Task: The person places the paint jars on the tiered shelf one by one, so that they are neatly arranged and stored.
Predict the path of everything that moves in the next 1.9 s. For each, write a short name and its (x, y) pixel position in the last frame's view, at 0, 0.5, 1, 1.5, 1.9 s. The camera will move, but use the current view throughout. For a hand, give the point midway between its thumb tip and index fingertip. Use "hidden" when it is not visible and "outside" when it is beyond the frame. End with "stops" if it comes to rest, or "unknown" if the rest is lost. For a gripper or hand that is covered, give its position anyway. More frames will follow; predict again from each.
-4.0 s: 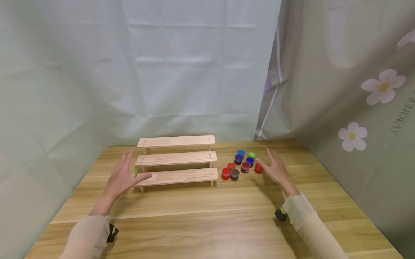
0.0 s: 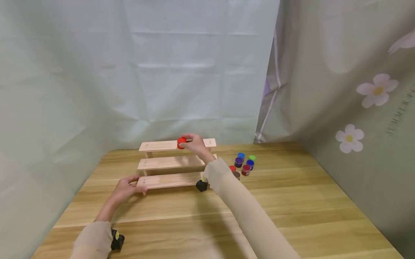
red paint jar: (182, 142) (161, 143) (157, 142) stops
right hand: (174, 141) (151, 140) (148, 140) (153, 140) (161, 143)

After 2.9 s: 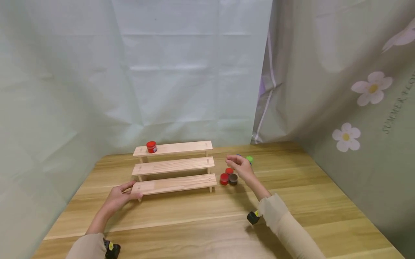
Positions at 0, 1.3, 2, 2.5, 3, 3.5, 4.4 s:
dark brown paint jar: (233, 179) (233, 180) (234, 179) (233, 177) (229, 167) (211, 147) (185, 143)
right hand: (220, 159) (225, 174) (224, 178) (225, 177) (220, 165) (201, 146) (175, 141)

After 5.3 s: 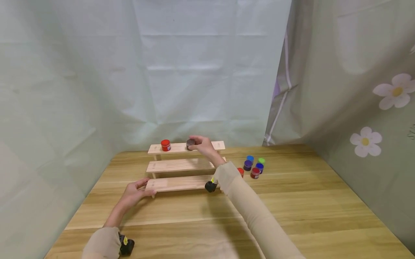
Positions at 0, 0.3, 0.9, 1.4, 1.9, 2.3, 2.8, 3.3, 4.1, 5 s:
bright red paint jar: (236, 179) (236, 179) (236, 179) (236, 179) (236, 179) (236, 179) (236, 179) (236, 179) (236, 179) (238, 154)
right hand: (181, 142) (182, 142) (197, 140) (218, 148) (225, 165) (229, 170) (227, 173) (227, 174) (227, 176) (228, 150)

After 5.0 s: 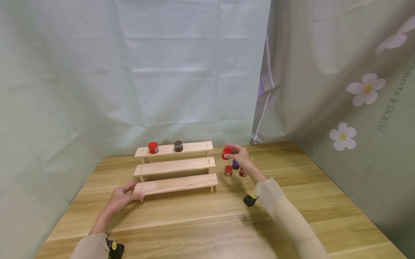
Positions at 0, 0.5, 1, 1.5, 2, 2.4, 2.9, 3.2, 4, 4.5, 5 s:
bright red paint jar: (226, 153) (210, 141) (200, 143) stops
right hand: (217, 150) (201, 138) (191, 140) (189, 141) (199, 140) (217, 146) (235, 157) (239, 164) (239, 168) stops

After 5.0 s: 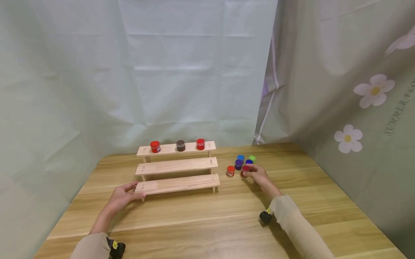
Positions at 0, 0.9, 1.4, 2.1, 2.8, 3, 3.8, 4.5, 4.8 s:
dark crimson paint jar: (246, 170) (211, 154) (183, 154) (158, 161) (155, 165) stops
right hand: (238, 169) (202, 153) (174, 153) (149, 160) (147, 164) (149, 160) (188, 139) (222, 154) (225, 162)

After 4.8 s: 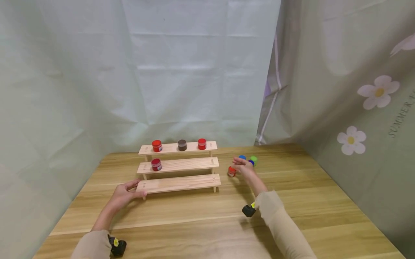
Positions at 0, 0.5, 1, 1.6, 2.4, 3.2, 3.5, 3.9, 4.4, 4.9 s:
orange paint jar: (231, 171) (232, 171) (232, 171) (235, 164) (200, 156) (182, 161) stops
right hand: (226, 162) (224, 170) (224, 170) (227, 162) (192, 154) (174, 160) (173, 160) (177, 158) (190, 157) (206, 158)

